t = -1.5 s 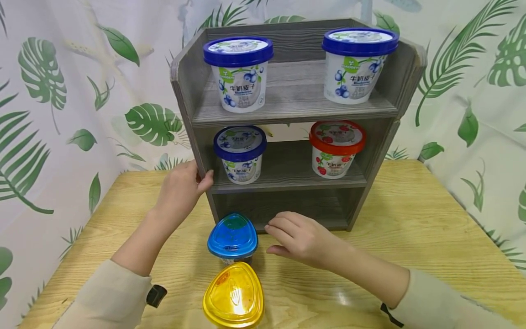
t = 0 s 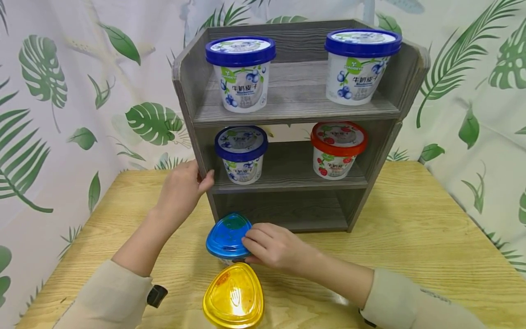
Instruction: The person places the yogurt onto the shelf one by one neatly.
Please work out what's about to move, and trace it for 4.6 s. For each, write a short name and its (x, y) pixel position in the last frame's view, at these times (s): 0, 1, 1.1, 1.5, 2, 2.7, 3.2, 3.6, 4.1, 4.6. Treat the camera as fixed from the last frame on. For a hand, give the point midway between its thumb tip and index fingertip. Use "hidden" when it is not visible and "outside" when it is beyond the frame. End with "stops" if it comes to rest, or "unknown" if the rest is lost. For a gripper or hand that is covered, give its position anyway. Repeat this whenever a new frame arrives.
yogurt cup with light blue triangular lid: (231, 239) (233, 235) (234, 233) (240, 223) (243, 220) (245, 218) (246, 216) stops
right hand: (253, 243) (255, 238) (256, 236) (260, 227) (262, 223) (264, 220) (265, 217) (264, 217) (265, 216) (266, 212)

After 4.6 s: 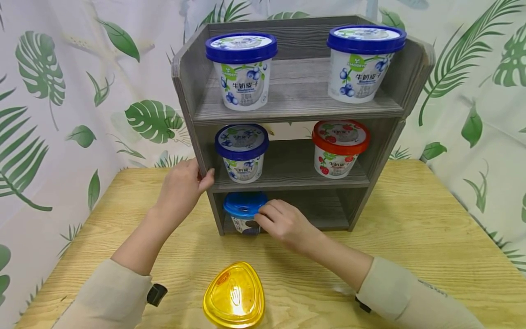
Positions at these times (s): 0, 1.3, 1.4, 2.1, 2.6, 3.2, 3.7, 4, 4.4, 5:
right hand: (266, 212) (267, 209) (266, 211) (268, 232) (273, 252) (271, 292) (259, 306) (251, 307) stops

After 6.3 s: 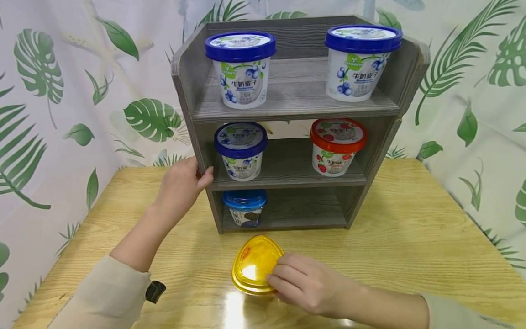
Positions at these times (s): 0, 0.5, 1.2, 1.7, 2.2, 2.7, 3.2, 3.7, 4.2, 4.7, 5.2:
yogurt cup with yellow triangular lid: (259, 266) (272, 259) (288, 246) (300, 237) (309, 231) (319, 221) (324, 216) (326, 214) stops
right hand: (277, 275) (289, 268) (304, 253) (315, 245) (324, 238) (333, 228) (337, 221) (339, 219) (338, 217) (340, 215) (339, 212)

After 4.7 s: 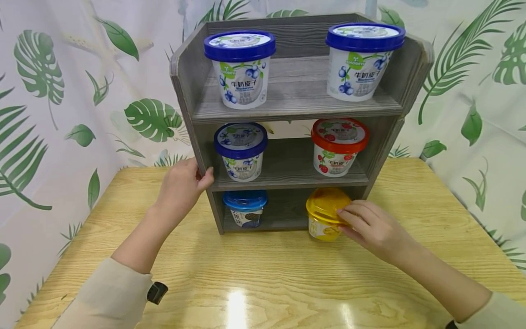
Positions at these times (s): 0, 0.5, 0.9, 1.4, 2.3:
right hand: (341, 216) (340, 213) (341, 215) (340, 212) (341, 202)

